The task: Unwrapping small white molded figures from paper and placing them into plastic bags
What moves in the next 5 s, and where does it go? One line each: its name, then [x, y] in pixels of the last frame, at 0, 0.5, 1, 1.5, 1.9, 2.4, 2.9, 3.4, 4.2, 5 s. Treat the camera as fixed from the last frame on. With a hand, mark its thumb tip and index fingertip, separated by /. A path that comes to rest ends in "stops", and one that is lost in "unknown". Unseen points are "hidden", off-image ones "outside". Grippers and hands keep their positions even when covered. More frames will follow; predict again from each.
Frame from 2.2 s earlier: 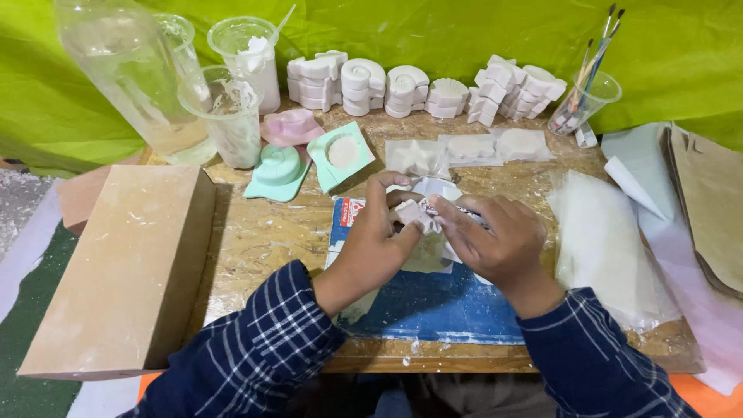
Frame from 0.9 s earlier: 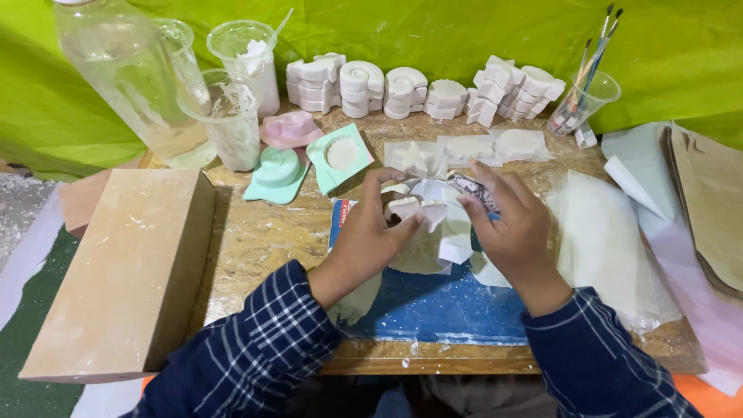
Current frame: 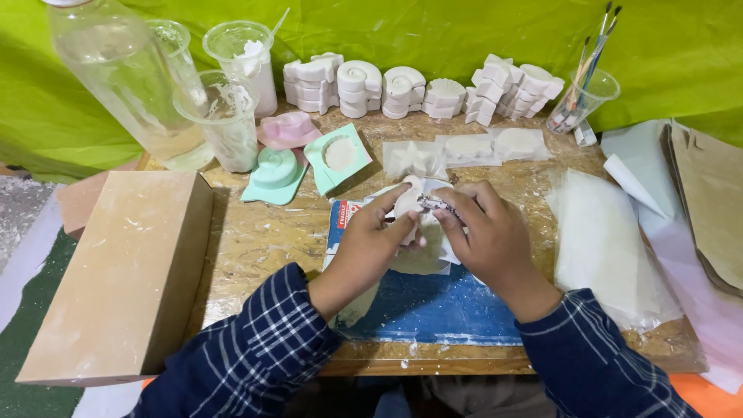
white plaster seahorse figure: [409, 204] [409, 206] [412, 213] [416, 215] [418, 217] stops
plaster-speckled craft knife: [441, 207] [442, 212] [448, 207] [450, 204] [446, 209] [448, 208] [451, 203] [449, 209] [462, 196] [444, 205]
left hand: [414, 214]/[410, 188] [411, 216]/[414, 187] [412, 224]/[418, 191] [414, 226]/[421, 193] [413, 227]/[419, 193] [416, 230]/[422, 195] [417, 229]/[423, 192] [415, 230]/[423, 194] [415, 233]/[424, 197] [417, 235]/[420, 192]
right hand: [440, 209]/[439, 189] [443, 213]/[440, 196] [443, 207]/[444, 191] [447, 204]/[448, 188] [442, 210]/[446, 194] [446, 207]/[449, 194] [449, 205]/[451, 190] [444, 212]/[447, 198] [458, 200]/[463, 186] [442, 207]/[445, 192]

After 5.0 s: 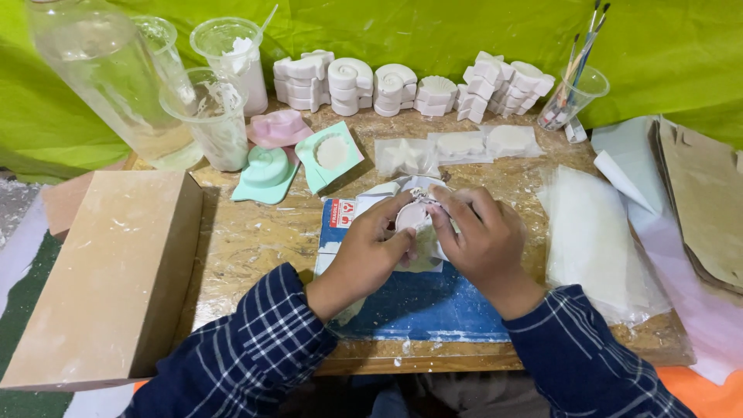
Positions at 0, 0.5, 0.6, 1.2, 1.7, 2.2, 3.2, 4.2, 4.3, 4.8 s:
white plaster seahorse figure: [412, 218] [405, 210] [406, 209] [411, 213] [410, 211] [401, 195] [386, 201] [392, 200] stops
plaster-speckled craft knife: [435, 202] [426, 210] [427, 209] [433, 204] [434, 216] [504, 174] hidden [520, 199] stops
thin sanding stick: hidden hidden hidden hidden hidden hidden [479, 149] [403, 201] [419, 184] [415, 185]
left hand: [409, 232]/[411, 190] [402, 224]/[407, 186] [401, 224]/[405, 185] [417, 237]/[411, 177] [415, 237]/[409, 165] [409, 214]/[405, 177] [399, 213]/[378, 174] [400, 214]/[397, 175] stops
right hand: [433, 205]/[437, 190] [430, 214]/[431, 200] [433, 211]/[429, 196] [438, 207]/[434, 190] [426, 221]/[424, 205] [498, 174]/[500, 160] [491, 163]/[491, 148] [434, 215]/[416, 201] [442, 200]/[435, 186] [439, 202]/[434, 189]

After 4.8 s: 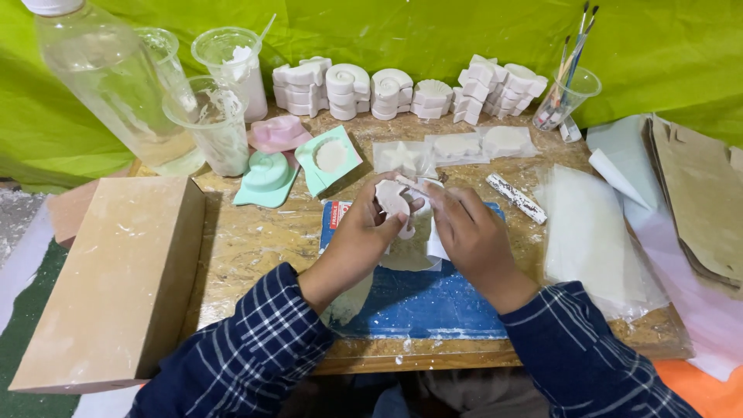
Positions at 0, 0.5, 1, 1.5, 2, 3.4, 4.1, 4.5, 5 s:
white plaster seahorse figure: [394, 202] [399, 206] [396, 200] [406, 204] [407, 199] [391, 197] [389, 192] [392, 194] [408, 212]
thin sanding stick: [412, 186] [409, 199] [409, 210] [438, 218] [427, 225] [428, 235] [423, 226] [432, 215] [430, 216]
left hand: [403, 215]/[398, 176] [401, 221]/[388, 160] [401, 220]/[387, 154] [413, 236]/[405, 160] [413, 228]/[399, 158] [405, 228]/[371, 156] [405, 220]/[375, 166] [409, 228]/[383, 170] [418, 239]/[407, 181]
right hand: [435, 201]/[430, 189] [432, 208]/[429, 204] [428, 217]/[416, 208] [450, 229]/[440, 212] [453, 233]/[443, 215] [450, 238]/[444, 220] [451, 238]/[443, 217] [457, 225]/[452, 210] [455, 226]/[448, 207]

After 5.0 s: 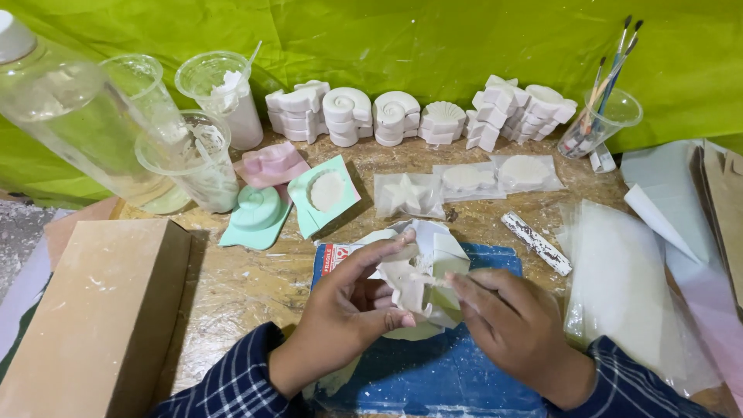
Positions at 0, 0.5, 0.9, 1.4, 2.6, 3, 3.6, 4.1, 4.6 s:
white plaster seahorse figure: [404, 286] [416, 300] [403, 283] [417, 299] [410, 288] [410, 286] [412, 288] [407, 276] [411, 271]
thin sanding stick: [433, 280] [434, 284] [426, 292] [434, 281] [442, 269] [425, 285] [435, 274] [424, 294] [429, 279]
left hand: [414, 322]/[405, 246] [421, 338]/[417, 257] [413, 323]/[403, 244] [422, 336]/[425, 256] [423, 327]/[414, 245] [422, 326]/[412, 243] [421, 327]/[414, 241] [414, 323]/[402, 243] [415, 315]/[404, 220]
right hand: [463, 291]/[454, 274] [461, 296]/[453, 276] [454, 305]/[447, 283] [463, 291]/[452, 273] [457, 298]/[458, 270] [453, 305]/[447, 285] [458, 291]/[453, 276] [450, 310]/[444, 288] [465, 295]/[445, 279]

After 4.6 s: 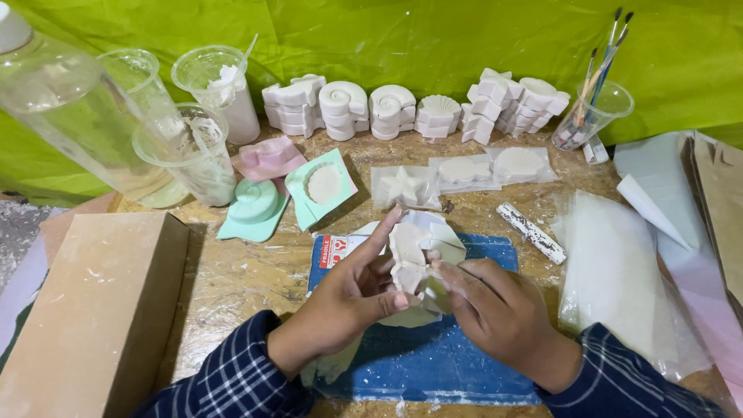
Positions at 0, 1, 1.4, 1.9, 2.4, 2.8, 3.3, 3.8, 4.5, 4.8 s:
white plaster seahorse figure: [407, 258] [391, 253] [413, 278] [408, 277] [406, 278] [399, 267] [400, 269] [401, 273] [389, 268] [404, 289]
thin sanding stick: [425, 267] [449, 254] [438, 244] [429, 265] [423, 284] [418, 292] [424, 297] [428, 291] [422, 298] [432, 261]
left hand: [412, 300]/[400, 209] [409, 294]/[392, 206] [409, 287]/[417, 230] [406, 283]/[415, 227] [401, 291]/[416, 229] [397, 278]/[402, 220] [397, 280]/[397, 227] [399, 284]/[399, 233] [392, 272]/[378, 244] [404, 280]/[413, 251]
right hand: [460, 282]/[441, 266] [460, 277]/[459, 246] [462, 261]/[455, 241] [454, 277]/[445, 261] [448, 298]/[439, 281] [444, 298]/[434, 286] [448, 301]/[441, 288] [453, 293]/[443, 281] [444, 303]/[443, 289] [451, 283]/[453, 262]

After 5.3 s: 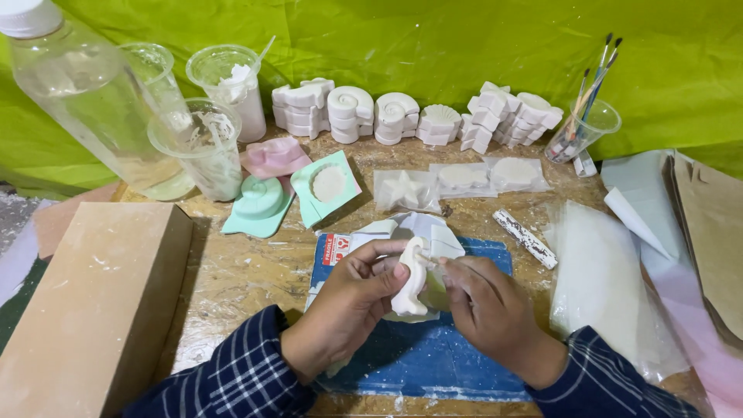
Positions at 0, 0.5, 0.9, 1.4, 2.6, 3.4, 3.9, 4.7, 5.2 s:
white plaster seahorse figure: [411, 278] [407, 263] [399, 252] [401, 255] [411, 266] [402, 272] [398, 256] [407, 258] [417, 273]
thin sanding stick: [431, 260] [423, 276] [413, 293] [419, 281] [465, 278] [484, 221] [470, 257] hidden hidden
left hand: [404, 269]/[413, 245] [399, 263]/[409, 233] [391, 253]/[396, 216] [394, 255]/[385, 222] [412, 279]/[399, 228] [392, 246]/[411, 235] [405, 288]/[398, 214] [407, 292]/[393, 205] [404, 299]/[419, 217]
right hand: [449, 281]/[446, 263] [444, 288]/[441, 274] [438, 304]/[427, 287] [440, 293]/[438, 282] [433, 292]/[422, 270] [463, 225]/[468, 215] [472, 225]/[469, 186] [410, 316]/[396, 243] [434, 314]/[406, 248]

